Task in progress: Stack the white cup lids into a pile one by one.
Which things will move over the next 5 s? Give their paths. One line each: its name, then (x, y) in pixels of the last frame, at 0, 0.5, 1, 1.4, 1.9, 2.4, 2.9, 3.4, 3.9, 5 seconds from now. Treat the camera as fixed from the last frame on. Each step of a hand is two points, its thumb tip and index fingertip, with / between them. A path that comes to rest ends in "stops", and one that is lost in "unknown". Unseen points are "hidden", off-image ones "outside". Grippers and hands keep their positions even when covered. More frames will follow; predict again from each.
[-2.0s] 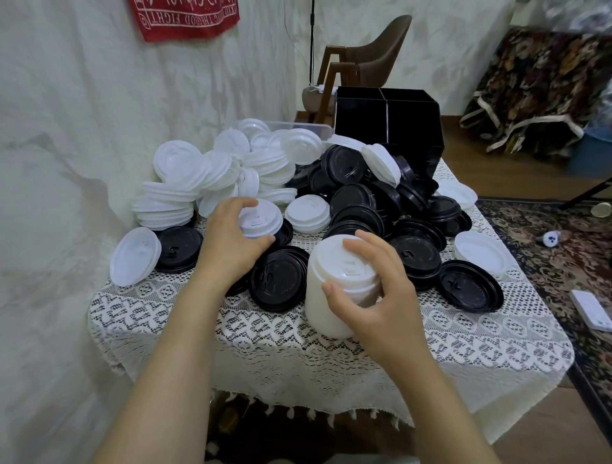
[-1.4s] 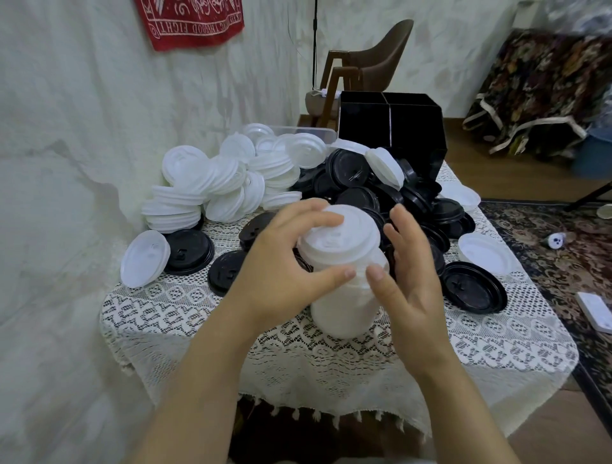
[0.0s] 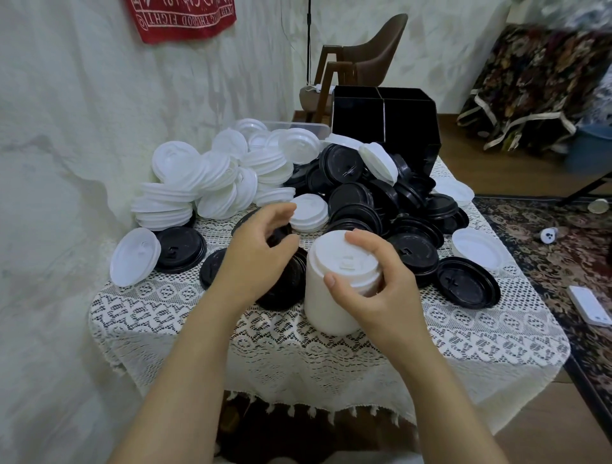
white cup lid: (308, 209) (308, 209) (311, 205) (311, 213) (309, 213) (304, 186) (346, 240) (346, 250) (345, 251) (358, 254)
left hand: (295, 236)/(297, 204) (311, 211)/(306, 181) (324, 214)/(302, 206) (307, 225)/(314, 193) (319, 223)/(303, 185) (318, 219)/(303, 152) (346, 279)/(359, 228) (349, 290)/(353, 214) (367, 274)/(352, 216) (378, 283)/(361, 228)
right hand: (322, 282)/(339, 241) (329, 282)/(340, 239) (327, 281)/(340, 240) (327, 282)/(338, 239) (329, 283)/(338, 240) (322, 283)/(348, 231) (356, 284)/(380, 202) (334, 265)/(333, 237) (360, 249)/(332, 238) (455, 248)/(481, 232)

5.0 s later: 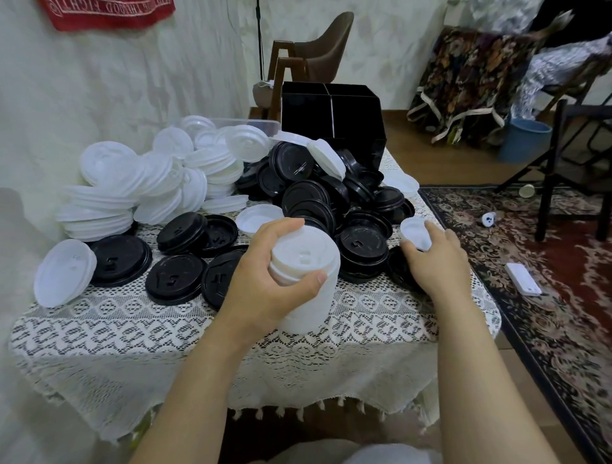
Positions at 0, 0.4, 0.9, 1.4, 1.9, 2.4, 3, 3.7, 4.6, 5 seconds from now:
white cup lid: (419, 233) (417, 230) (417, 216) (403, 202) (360, 216) (314, 239) (302, 241) (293, 250) (289, 248) (286, 246)
left hand: (324, 278)/(308, 224) (324, 279)/(309, 225) (324, 277)/(309, 224) (323, 277)/(309, 225) (325, 279)/(307, 223) (328, 281)/(300, 208) (323, 283)/(288, 205) (326, 295)/(290, 208) (299, 290)/(289, 216) (237, 225)/(233, 195)
right hand: (403, 237)/(425, 221) (402, 233)/(409, 238) (414, 243)/(412, 217) (405, 211)/(409, 195) (382, 189)/(367, 181) (313, 207)/(310, 208) (285, 268)/(286, 202) (286, 279)/(271, 223) (267, 272)/(273, 220) (267, 270)/(276, 219)

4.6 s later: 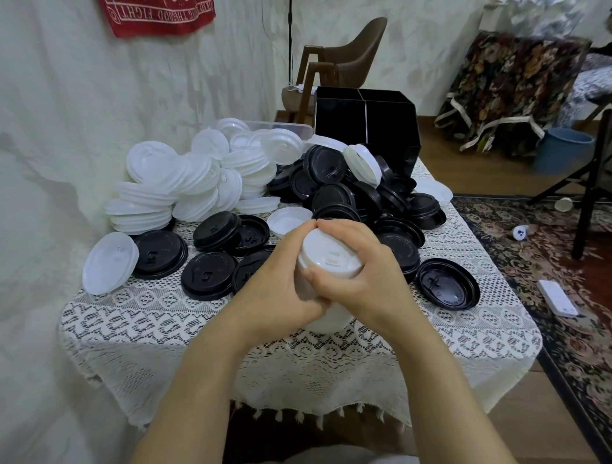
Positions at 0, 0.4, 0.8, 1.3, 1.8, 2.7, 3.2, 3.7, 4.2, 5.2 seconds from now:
white cup lid: (290, 220) (290, 220) (291, 221) (288, 229) (277, 215) (276, 211) (280, 195) (300, 190) (340, 204) (331, 247)
left hand: (334, 295)/(325, 220) (271, 226)/(268, 197) (285, 240)/(295, 236) (286, 233)/(291, 236) (283, 228)/(277, 228) (263, 209)/(265, 202) (269, 214)/(272, 199) (322, 237)/(312, 193) (340, 264)/(340, 208) (343, 289)/(320, 221)
right hand: (304, 275)/(310, 224) (304, 273)/(314, 222) (304, 273)/(310, 223) (304, 273)/(310, 223) (304, 272)/(310, 223) (303, 275)/(313, 219) (303, 275)/(319, 215) (303, 238)/(332, 167) (315, 226)/(341, 167) (319, 279)/(318, 221)

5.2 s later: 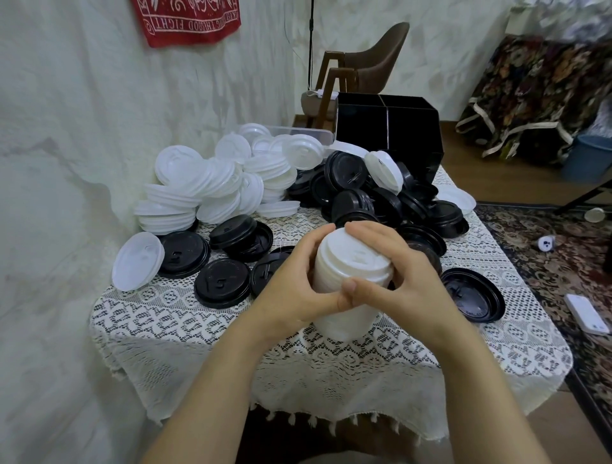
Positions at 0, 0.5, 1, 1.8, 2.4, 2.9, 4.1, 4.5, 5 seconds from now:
white cup lid: (277, 209) (277, 209) (277, 209) (296, 196) (309, 206) (300, 217) (316, 201) (335, 194) (372, 215)
left hand: (365, 296)/(341, 227) (340, 251)/(349, 231) (313, 220)/(323, 210) (289, 200)/(292, 200) (293, 216)/(292, 197) (277, 205)/(286, 214) (299, 210)/(276, 180) (308, 215)/(319, 211) (346, 268)/(331, 201)
right hand: (341, 285)/(341, 227) (337, 289)/(339, 230) (342, 293)/(339, 233) (339, 295)/(336, 238) (339, 293)/(346, 227) (339, 292)/(346, 226) (337, 293)/(350, 221) (342, 257)/(380, 169) (359, 250)/(387, 179)

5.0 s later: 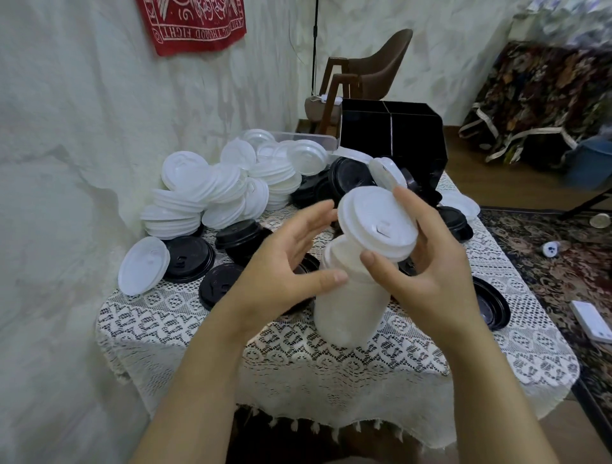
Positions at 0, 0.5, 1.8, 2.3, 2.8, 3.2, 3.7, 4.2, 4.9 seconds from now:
white cup lid: (377, 223) (362, 252) (361, 259) (361, 259) (361, 259) (361, 259) hidden hidden hidden
white cup lid: (223, 213) (223, 213) (223, 213) (226, 206) (279, 203) (337, 210) (371, 235) (360, 254) (361, 254)
left hand: (350, 274)/(336, 208) (370, 298)/(345, 227) (260, 227)/(254, 210) (240, 228)/(248, 219) (281, 227)/(278, 186) (323, 246)/(320, 182) (349, 279)/(347, 203) (366, 296)/(351, 217) (314, 262)/(317, 208)
right hand: (364, 257)/(392, 187) (358, 284)/(352, 225) (333, 298)/(347, 237) (333, 298)/(348, 238) (332, 297)/(345, 237) (335, 289)/(378, 194) (345, 271)/(380, 200) (345, 282)/(361, 221) (342, 287)/(359, 226)

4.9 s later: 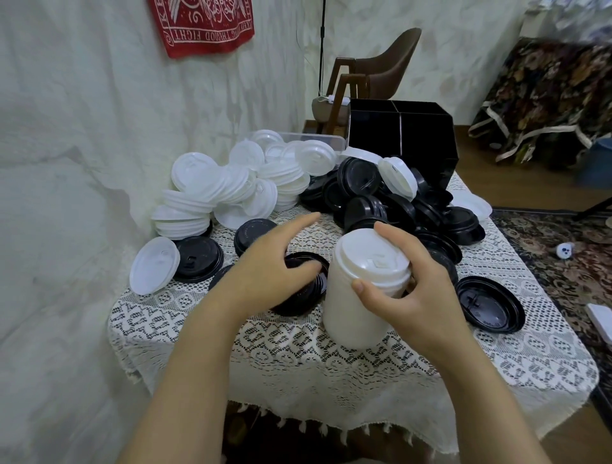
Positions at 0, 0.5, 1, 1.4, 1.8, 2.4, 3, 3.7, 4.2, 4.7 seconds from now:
white cup lid: (263, 197) (263, 197) (260, 198) (257, 199) (255, 200) (262, 205) (289, 201) (376, 246) (380, 248) (379, 251)
left hand: (323, 263)/(326, 208) (284, 215)/(275, 181) (276, 203)/(261, 187) (270, 209)/(258, 202) (267, 209)/(246, 190) (272, 226)/(258, 182) (290, 230)/(293, 174) (367, 283)/(392, 238) (378, 289)/(393, 244) (357, 275)/(377, 220)
right hand: (353, 288)/(369, 226) (358, 292)/(368, 226) (357, 293)/(367, 226) (358, 291)/(367, 226) (356, 291)/(367, 227) (357, 293)/(367, 229) (352, 291)/(368, 227) (356, 292)/(384, 211) (378, 290)/(386, 215) (354, 281)/(371, 223)

